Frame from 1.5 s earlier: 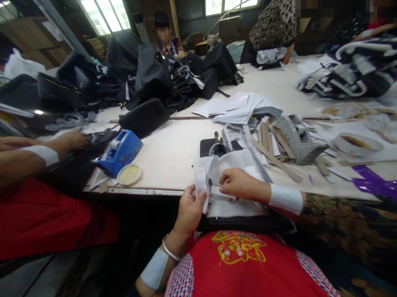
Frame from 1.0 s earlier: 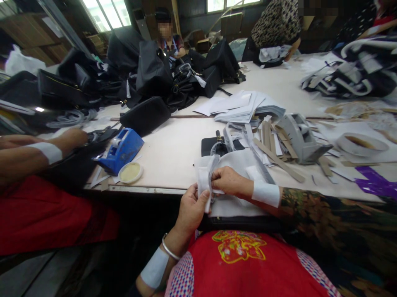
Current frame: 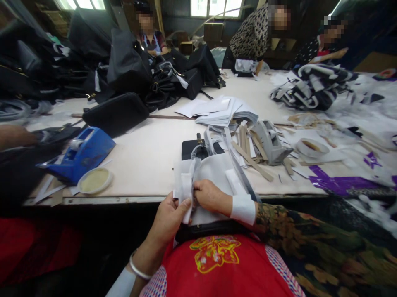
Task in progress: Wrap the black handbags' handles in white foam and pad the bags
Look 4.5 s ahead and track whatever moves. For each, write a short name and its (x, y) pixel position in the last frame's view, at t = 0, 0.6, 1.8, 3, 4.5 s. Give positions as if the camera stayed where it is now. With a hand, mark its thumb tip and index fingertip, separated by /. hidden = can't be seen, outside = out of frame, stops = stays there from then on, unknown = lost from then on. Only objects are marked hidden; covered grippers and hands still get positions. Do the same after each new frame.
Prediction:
black handbag covered with white foam sheet: (210, 183) (216, 181) (201, 186) (206, 184) (206, 197)
white foam handle wrap: (186, 190) (187, 191) (188, 201) (188, 196) (181, 201)
left hand: (192, 199)/(188, 196) (195, 199)/(190, 196) (188, 221)/(189, 205) (190, 209)/(191, 198) (190, 208)/(194, 214)
right hand: (195, 193)/(190, 200) (197, 198)/(196, 200) (182, 199)/(189, 199) (191, 200)/(198, 207) (180, 204)/(175, 208)

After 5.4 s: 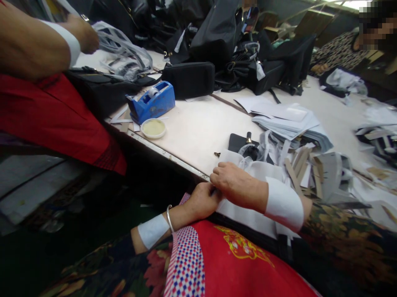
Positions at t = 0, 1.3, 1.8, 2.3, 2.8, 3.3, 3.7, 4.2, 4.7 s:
black handbag covered with white foam sheet: (248, 191) (258, 195) (253, 194) (256, 192) (262, 186) (251, 183) (250, 183) (250, 183) (253, 187)
left hand: (225, 191)/(222, 199) (232, 193)/(230, 187) (234, 193)/(227, 182) (234, 191)/(227, 182) (230, 194)/(234, 193) (228, 193)/(231, 193) (226, 195)/(228, 198) stops

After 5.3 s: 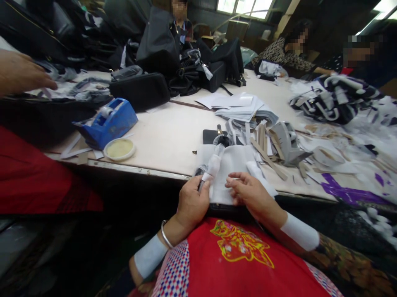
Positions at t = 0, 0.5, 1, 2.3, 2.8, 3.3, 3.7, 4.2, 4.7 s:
black handbag covered with white foam sheet: (228, 173) (229, 172) (227, 169) (234, 174) (234, 177) (243, 173) stops
white foam handle wrap: (210, 172) (210, 173) (206, 172) (208, 174) (205, 173) (202, 176) stops
left hand: (208, 183)/(210, 179) (208, 182)/(210, 179) (206, 181)/(208, 177) (213, 194)/(211, 180) (214, 194)/(207, 178) (252, 193)/(247, 190) (267, 192)/(265, 197) (270, 196)/(263, 197) (271, 198)/(269, 197)
right hand: (226, 180)/(227, 179) (217, 180)/(219, 171) (213, 178)/(214, 172) (214, 180)/(216, 171) (264, 172)/(262, 157) (274, 187)/(268, 181) (269, 191)/(265, 178) (271, 196)/(265, 181) (273, 190)/(268, 177)

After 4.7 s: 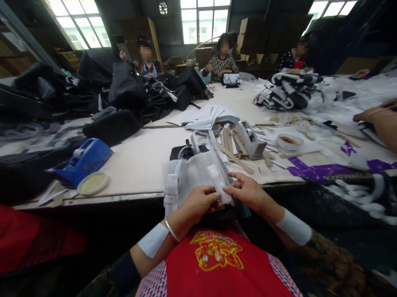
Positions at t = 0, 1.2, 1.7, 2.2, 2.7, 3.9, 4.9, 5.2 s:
black handbag covered with white foam sheet: (197, 177) (197, 177) (197, 179) (193, 183) (185, 184) (180, 186) (177, 192) (177, 192)
white foam handle wrap: (219, 183) (222, 182) (220, 181) (217, 180) (212, 183) (204, 189) stops
long black strap in translucent sleeve: (222, 163) (222, 163) (222, 163) (222, 163) (222, 163) (226, 170) (220, 168) (221, 168)
left hand: (223, 196)/(225, 196) (219, 193)/(220, 197) (233, 196)/(233, 197) (226, 195)/(224, 198) (217, 196)/(218, 199) (208, 195)/(209, 206) (209, 208)/(213, 198) (209, 207)/(213, 196)
right hand: (224, 189)/(226, 177) (226, 189)/(231, 173) (226, 189)/(234, 174) (220, 190)/(228, 178) (218, 189)/(223, 179) (228, 181)/(232, 167) (212, 190)/(214, 176) (207, 191)/(211, 177)

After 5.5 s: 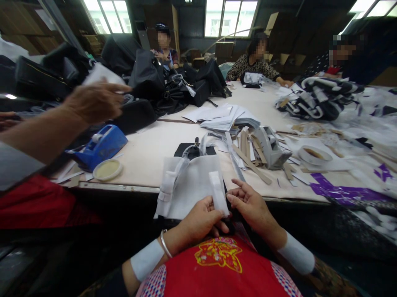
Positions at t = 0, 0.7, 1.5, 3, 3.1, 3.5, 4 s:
left hand: (228, 213)/(228, 204) (223, 198)/(225, 206) (225, 201)/(225, 206) (197, 215)/(201, 217) (173, 212)/(175, 208) (172, 204)/(169, 196) (239, 201)/(239, 203)
right hand: (228, 195)/(231, 180) (230, 186)/(231, 175) (225, 184)/(228, 173) (234, 202)/(235, 187) unknown

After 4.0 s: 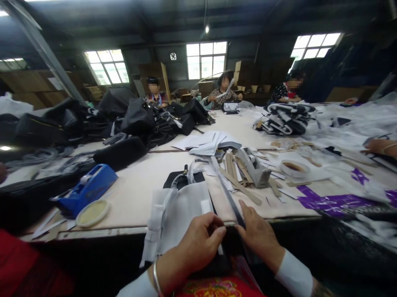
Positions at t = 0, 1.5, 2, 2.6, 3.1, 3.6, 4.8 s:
black handbag covered with white foam sheet: (185, 216) (185, 226) stops
long black strap in translucent sleeve: (233, 204) (225, 224) (234, 213) (271, 183) (244, 204) (214, 194) (210, 190)
left hand: (225, 231)/(227, 233) (190, 172)/(190, 169) (192, 182)/(191, 179) (190, 178)/(193, 175) (188, 169)/(189, 170) (189, 173)/(193, 170) (208, 178)/(200, 189)
right hand: (241, 223)/(241, 202) (284, 250)/(262, 220) (277, 238)/(266, 216) unknown

